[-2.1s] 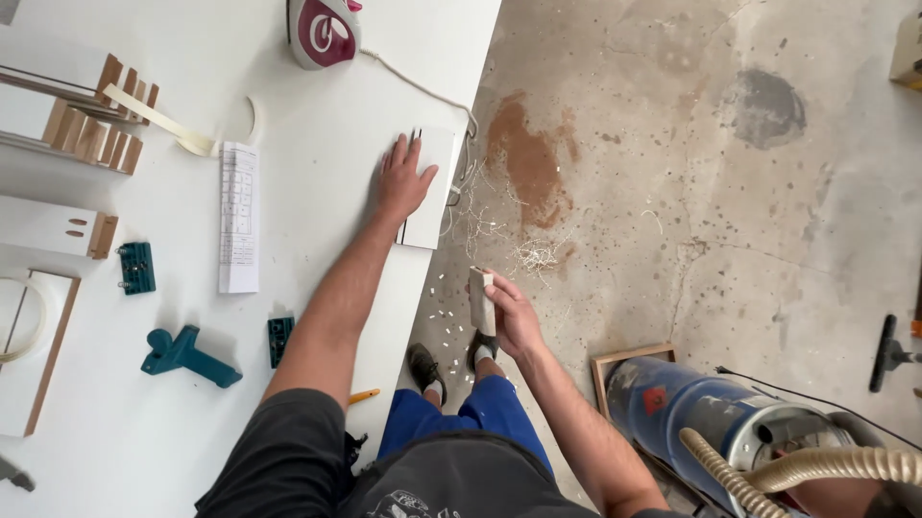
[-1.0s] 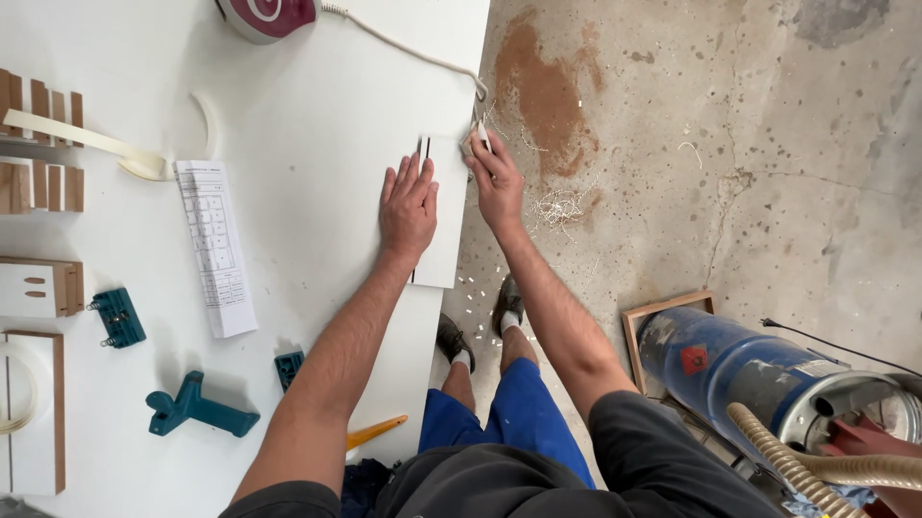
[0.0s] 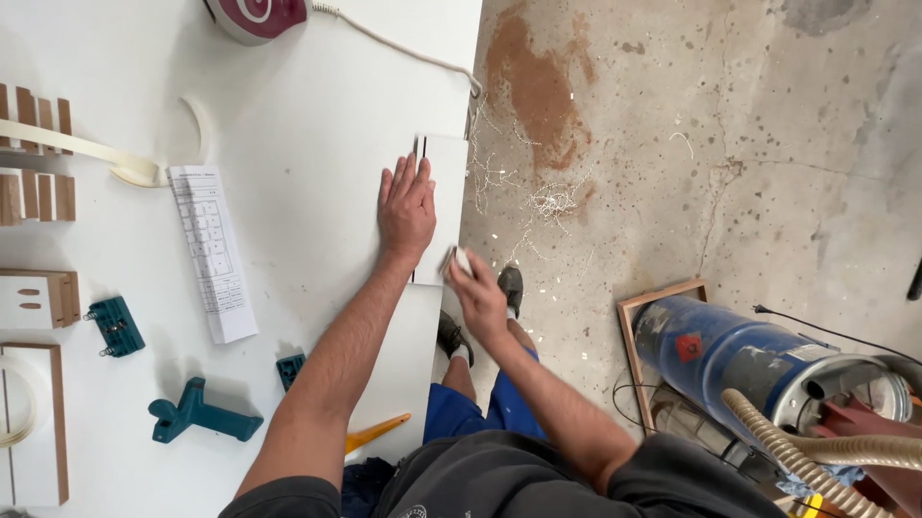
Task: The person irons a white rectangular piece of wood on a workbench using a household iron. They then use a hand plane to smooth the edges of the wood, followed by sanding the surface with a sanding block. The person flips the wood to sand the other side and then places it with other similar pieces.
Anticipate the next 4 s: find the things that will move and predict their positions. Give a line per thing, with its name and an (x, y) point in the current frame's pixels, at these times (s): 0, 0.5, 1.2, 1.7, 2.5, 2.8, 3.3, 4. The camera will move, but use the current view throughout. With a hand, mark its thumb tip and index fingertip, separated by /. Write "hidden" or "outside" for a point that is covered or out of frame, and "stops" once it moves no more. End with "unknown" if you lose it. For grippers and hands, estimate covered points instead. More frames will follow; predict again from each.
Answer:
sanding block: (460, 263) (473, 153) (458, 217) (464, 152) (449, 256) (449, 250) (447, 248) (443, 260)
right hand: (452, 280)/(452, 264) (462, 173)/(463, 153) (453, 234)/(448, 223) (457, 169)/(454, 154) (446, 273)/(438, 263) (446, 265)/(438, 257) (448, 266)/(439, 259) (441, 278)/(431, 273)

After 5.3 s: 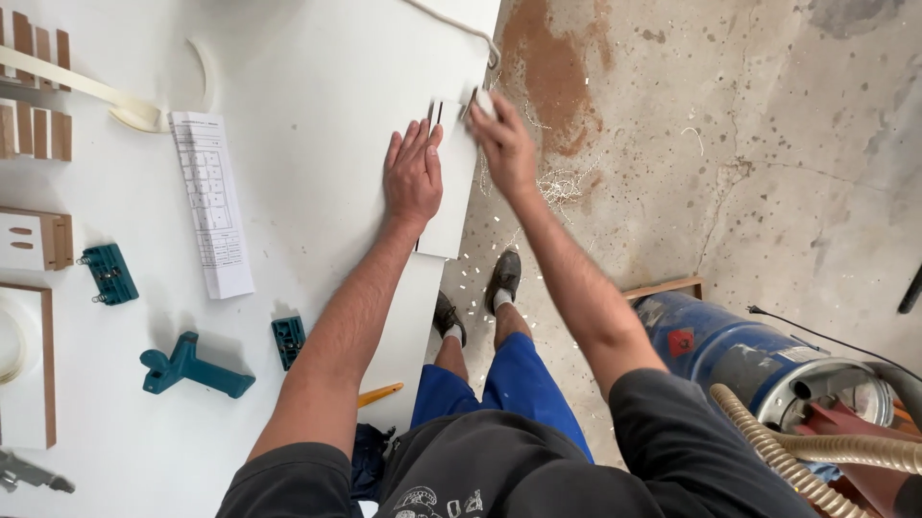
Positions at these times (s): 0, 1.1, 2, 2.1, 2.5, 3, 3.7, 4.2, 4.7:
white board with groove and pocket holes: (449, 180) (444, 179) (546, 221) (537, 215) (540, 281) (510, 388) (461, 212) (445, 183) (443, 187)
sanding block: (480, 105) (404, 347) (404, 347) (404, 347) (404, 347) (404, 347) (404, 347) (404, 347) hidden
left hand: (433, 148)/(438, 125) (432, 146)/(437, 124) (545, 231)/(527, 245) (505, 196)/(505, 222) (515, 219)/(530, 239) (518, 339)/(529, 346) (451, 203)/(435, 165) (456, 180)/(441, 141) (453, 182)/(439, 141)
right hand: (470, 125)/(471, 101) (449, 229)/(468, 220) (545, 262)/(548, 209) (490, 329)/(495, 289) (560, 360)/(572, 365) (638, 305)/(691, 283) (462, 230)/(466, 221) (452, 225)/(467, 217) (368, 337)/(372, 337)

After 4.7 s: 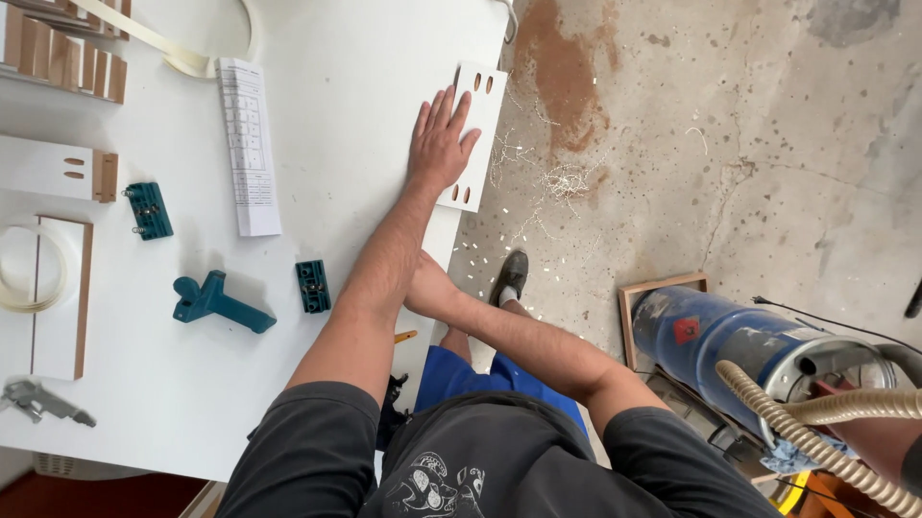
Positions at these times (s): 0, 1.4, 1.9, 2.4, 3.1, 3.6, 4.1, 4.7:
sanding block: hidden (496, 164) (497, 145) (513, 63) (493, 173) (495, 144) (508, 71) (478, 187)
left hand: (480, 131)/(468, 92) (474, 124)/(468, 95) (476, 123)/(468, 92) (476, 124)/(468, 94) (477, 123)/(470, 94) (476, 124)/(470, 95) (474, 126)/(472, 98) (465, 119)/(468, 96)
right hand: (395, 275)/(399, 276) (488, 182)/(489, 166) (487, 165)/(489, 147) (499, 84)/(504, 64) (487, 192)/(487, 176) (486, 163)/(483, 151) (501, 91)/(502, 74) (474, 202)/(468, 197)

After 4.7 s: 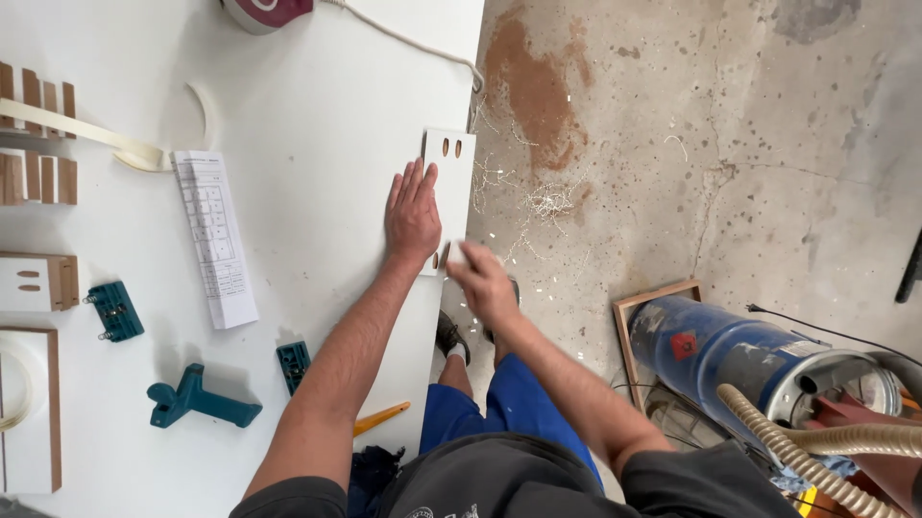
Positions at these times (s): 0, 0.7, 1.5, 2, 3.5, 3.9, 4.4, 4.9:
white board with groove and pocket holes: (445, 203) (448, 201) (446, 201) (444, 203) (442, 201) (445, 201) (449, 209) (593, 251)
sanding block: (454, 255) (459, 266) (466, 239) (481, 126) (472, 122) (420, 338) (400, 341) (400, 341)
left hand: (433, 188)/(435, 165) (433, 188)/(436, 166) (429, 189)/(432, 165) (430, 190)/(435, 166) (427, 189)/(431, 164) (431, 188)/(434, 167) (445, 195)/(439, 170) (571, 313)/(579, 267)
right hand: (451, 270)/(445, 266) (453, 283)/(448, 276) (454, 255)/(459, 236) (464, 139)/(471, 124) (457, 140)/(461, 122) (405, 358)/(396, 355) (447, 245)/(452, 231) (633, 243)/(585, 213)

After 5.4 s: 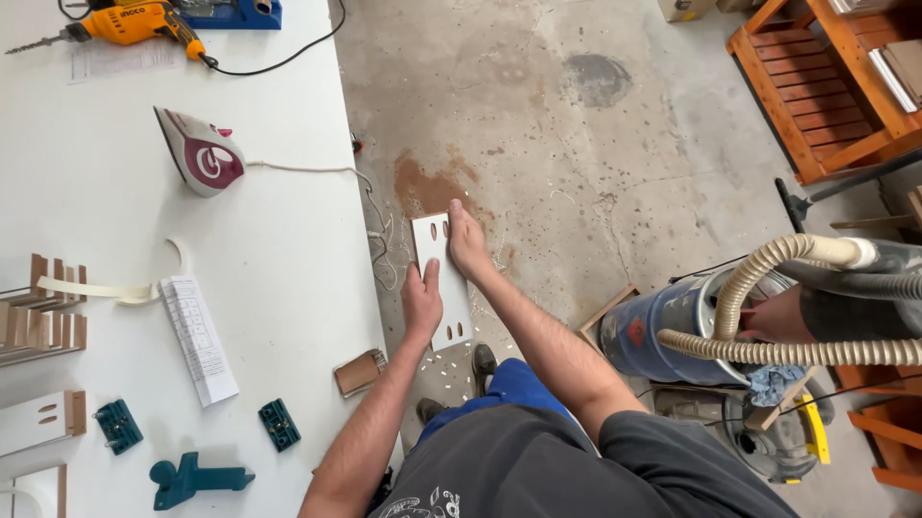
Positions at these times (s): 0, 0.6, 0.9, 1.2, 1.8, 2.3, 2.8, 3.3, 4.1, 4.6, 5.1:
white board with groove and pocket holes: (441, 281) (406, 209) (405, 200) (386, 205) (333, 205) (220, 248) (189, 274) (178, 274) (257, 303) (201, 287) outside
left hand: (433, 261)/(432, 273) (397, 178)/(400, 184) (397, 170)/(407, 190) (377, 168)/(390, 191) (299, 180)/(314, 202) (164, 208)/(177, 213) (131, 222)/(150, 223) (124, 222)/(136, 218) (210, 293)/(226, 290) (173, 283)/(187, 293) (250, 303)/(255, 306)
right hand: (456, 203)/(440, 216) (471, 253)/(457, 234) (483, 223)/(476, 215) (456, 200)/(447, 194) (283, 116)/(273, 113) (261, 187)/(242, 183) (264, 155)/(254, 156) (259, 155)/(243, 154) (253, 250)/(236, 251) (251, 264)/(171, 253) outside

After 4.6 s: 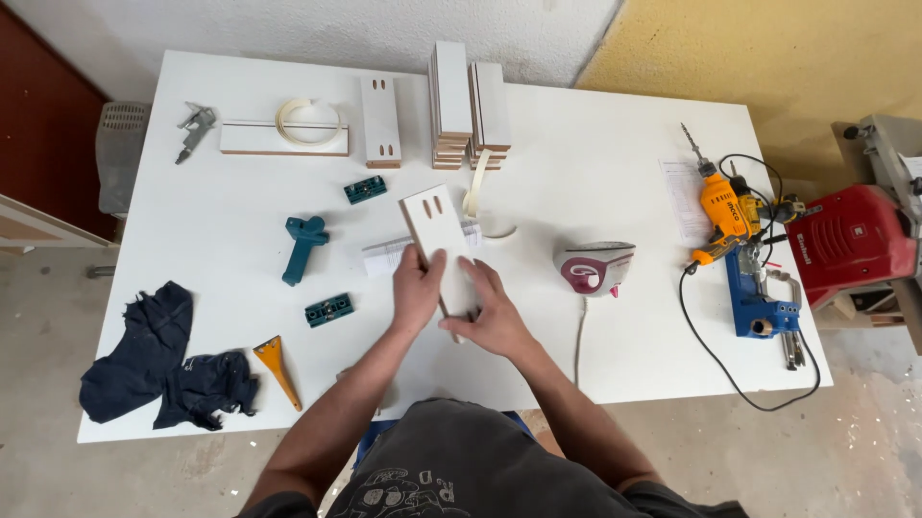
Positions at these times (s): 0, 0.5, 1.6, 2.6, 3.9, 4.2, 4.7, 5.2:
white board with groove and pocket holes: (444, 259) (501, 103) (487, 108) stops
white board with pocket holes: (380, 119) (380, 119) (368, 105) (439, 301) (476, 314) stops
long strip of white edge banding: (477, 183) (477, 183) (477, 183) (477, 183) (463, 307) (483, 352) (489, 377) (471, 311)
left hand: (438, 253)/(430, 260) (413, 308)/(414, 308) (388, 139)/(354, 119) (415, 309)/(370, 274) (413, 313)/(407, 289) (421, 350)/(416, 325) (463, 391)/(463, 385) (420, 316)/(417, 310)
right hand: (441, 325)/(461, 258) (493, 118)/(511, 101) (460, 279)/(475, 291) (478, 309)/(476, 298) (507, 286)/(504, 265) (528, 348)/(526, 339) (526, 354)/(522, 344) (527, 305)/(527, 298)

